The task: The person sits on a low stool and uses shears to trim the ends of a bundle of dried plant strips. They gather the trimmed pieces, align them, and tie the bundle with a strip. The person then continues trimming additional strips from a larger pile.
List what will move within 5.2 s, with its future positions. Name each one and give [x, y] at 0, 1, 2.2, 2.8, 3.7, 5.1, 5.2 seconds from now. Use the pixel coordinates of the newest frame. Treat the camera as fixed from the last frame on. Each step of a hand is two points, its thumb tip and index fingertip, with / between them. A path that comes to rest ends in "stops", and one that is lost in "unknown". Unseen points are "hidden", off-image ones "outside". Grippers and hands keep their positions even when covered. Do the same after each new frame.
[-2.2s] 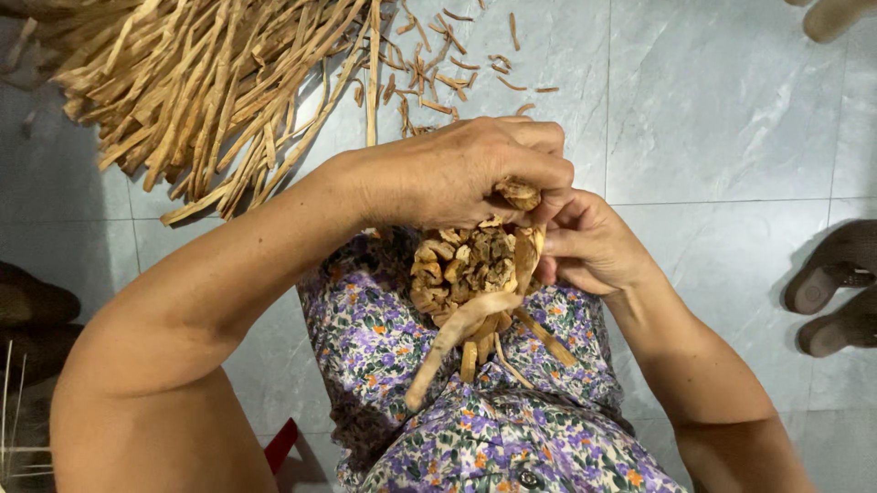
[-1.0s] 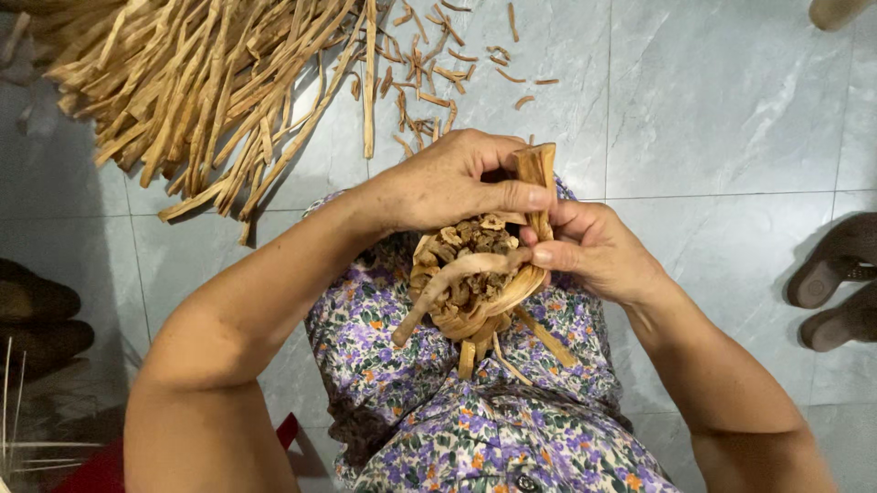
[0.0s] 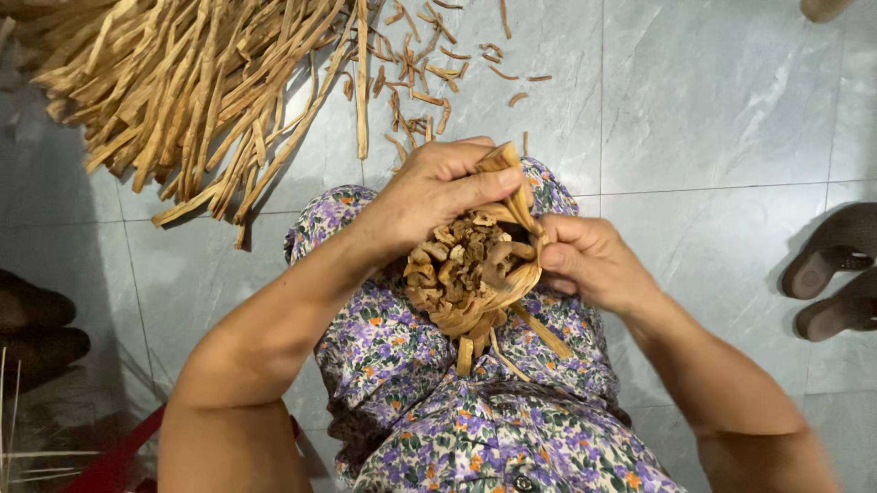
tied bundle of dried plant strips: [470, 268] [476, 285] [459, 379] [492, 336] [453, 24] [383, 62] [386, 60]
left hand: [510, 180]/[517, 206] [455, 183]/[478, 221] [493, 294]/[467, 345] [489, 289]/[492, 312] [440, 56]/outside unknown
right hand: [549, 254]/[556, 273] [614, 224]/[592, 249] [601, 331]/[590, 343] [650, 280]/[633, 305] [468, 66]/outside [559, 67]/outside [587, 52]/outside

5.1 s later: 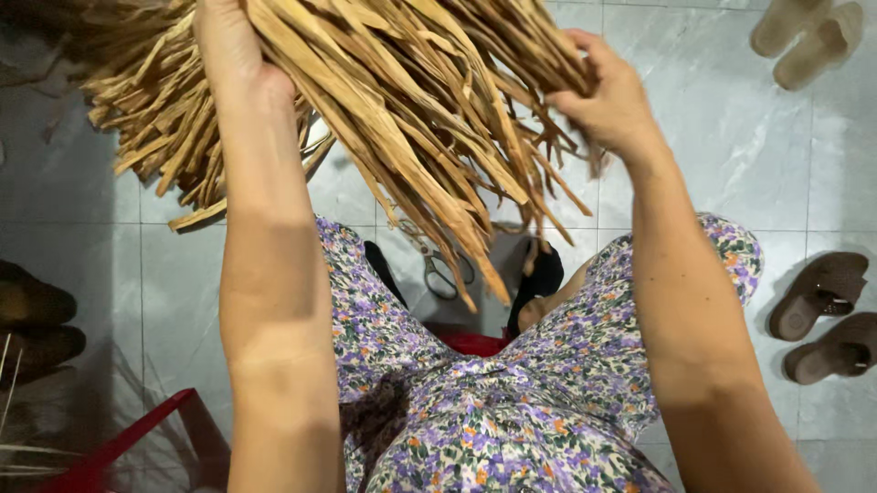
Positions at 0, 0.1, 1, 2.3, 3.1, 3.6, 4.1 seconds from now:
tied bundle of dried plant strips: [397, 82] [402, 80] [367, 59] [388, 52] [327, 51] [539, 70] [752, 111]
right hand: [555, 98]/[566, 35] [580, 88]/[589, 40] [718, 41]/[706, 34] [503, 78]/[509, 83] [593, 94]/[605, 62] [512, 122]/[536, 61] [743, 107]/[858, 57]

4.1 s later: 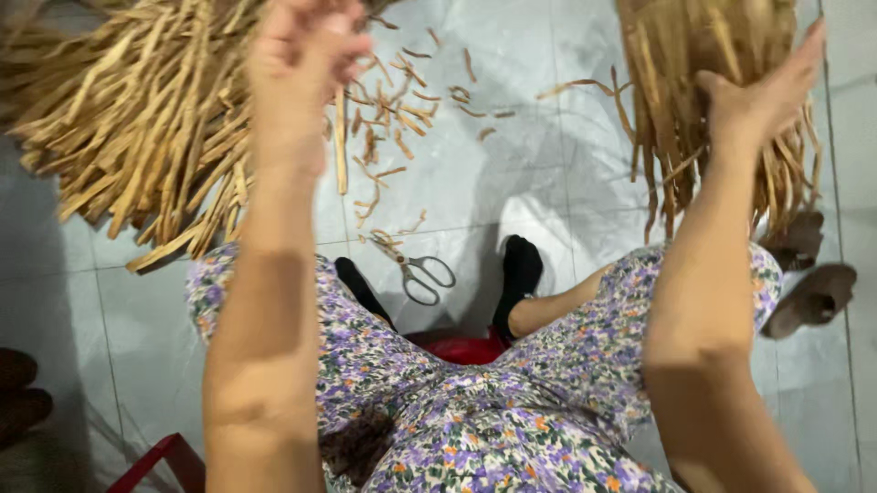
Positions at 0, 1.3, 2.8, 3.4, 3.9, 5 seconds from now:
tied bundle of dried plant strips: [706, 75] [643, 58] stops
dark metal shears: [414, 270] [400, 247] [374, 68] [343, 68] [348, 78] [416, 127]
handful of loose dried plant strips: hidden hidden hidden [202, 132] [204, 115] [347, 102]
left hand: [338, 20]/outside outside/[2, 93] [370, 164]/[349, 142] [220, 182]/[209, 191] [198, 155]/[156, 124] [379, 171]/[371, 158]
right hand: [702, 76]/[809, 19] [427, 257]/[425, 242] [465, 114]/[455, 84] [449, 118]/[437, 84] [448, 122]/[438, 91] [474, 155]/[470, 131]

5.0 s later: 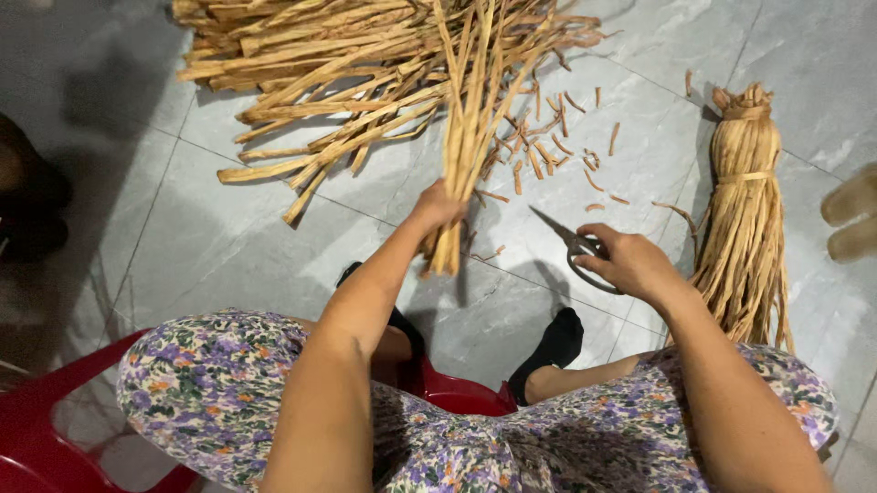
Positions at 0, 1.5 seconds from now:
dark metal shears: [575, 246] [591, 305]
handful of loose dried plant strips: [469, 130] [575, 229]
left hand: [463, 209]/[460, 191] [557, 319]/[554, 286]
right hand: [577, 259]/[582, 232] [597, 248]/[566, 207]

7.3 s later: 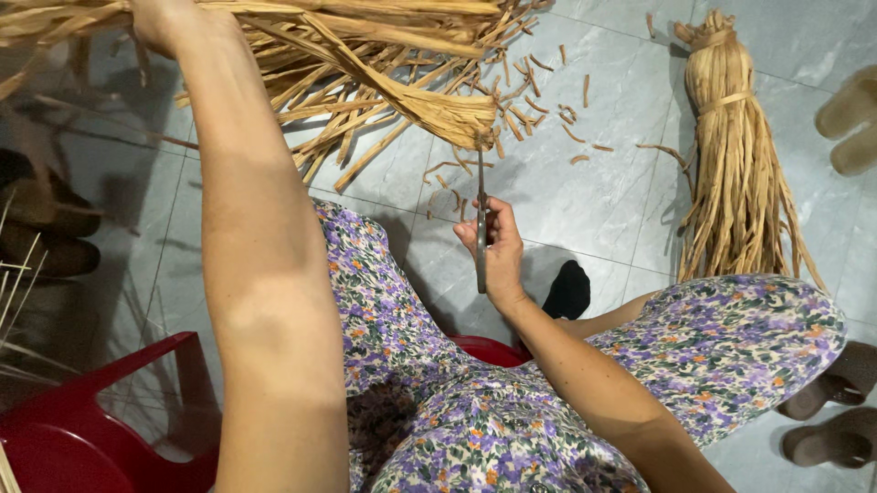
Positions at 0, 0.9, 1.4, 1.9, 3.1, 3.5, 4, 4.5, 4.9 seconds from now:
dark metal shears: [481, 219] [501, 200] [523, 192] [564, 169] [668, 141] [615, 146] [687, 127] [680, 150] [663, 145]
handful of loose dried plant strips: [274, 27] hidden hidden hidden [602, 156] [573, 143] [526, 91] [505, 98] [518, 112]
right hand: [455, 227]/[477, 202] [476, 208]/[487, 187] [505, 193]/[506, 189] [540, 175]/[552, 155] [603, 142]/[658, 83] [562, 168]/[632, 93] [648, 151]/[676, 107] [638, 193]/[675, 130] [623, 186]/[666, 130]

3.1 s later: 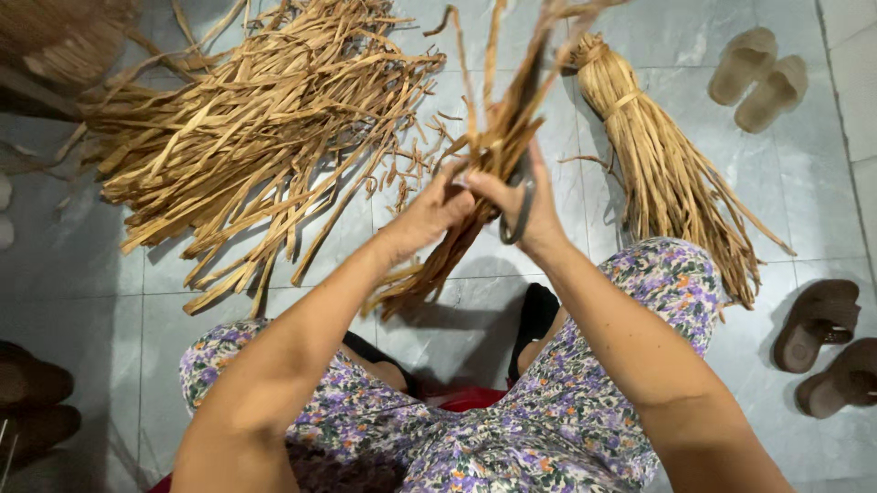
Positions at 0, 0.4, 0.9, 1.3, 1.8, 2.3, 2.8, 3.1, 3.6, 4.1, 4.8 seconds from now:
dark metal shears: [525, 157] [488, 174] [538, 141] [532, 163] [523, 162] [516, 163] [516, 165] [513, 168] [532, 159] [536, 159] [556, 141]
handful of loose dried plant strips: [480, 185] [455, 181] [397, 153] [380, 164] [390, 173] [393, 174] [394, 174] [393, 174] [380, 167] [382, 173] [391, 185]
left hand: [482, 203]/[482, 170] [469, 178]/[471, 171] [406, 136]/[416, 133] [390, 153]/[387, 186] [410, 170]/[403, 187] [408, 172]/[407, 193] [399, 165]/[399, 197] [403, 168]/[401, 191] [389, 161]/[380, 192] [395, 173]/[382, 202] [395, 192]/[387, 210]
right hand: [472, 175]/[501, 114] [452, 205]/[485, 128] [513, 170]/[526, 127] [512, 208]/[524, 148] [505, 205]/[523, 149] [496, 207]/[522, 144] [499, 207]/[519, 146] [496, 212]/[514, 149] [511, 203]/[527, 151] [512, 199]/[526, 145] [550, 167]/[534, 144]

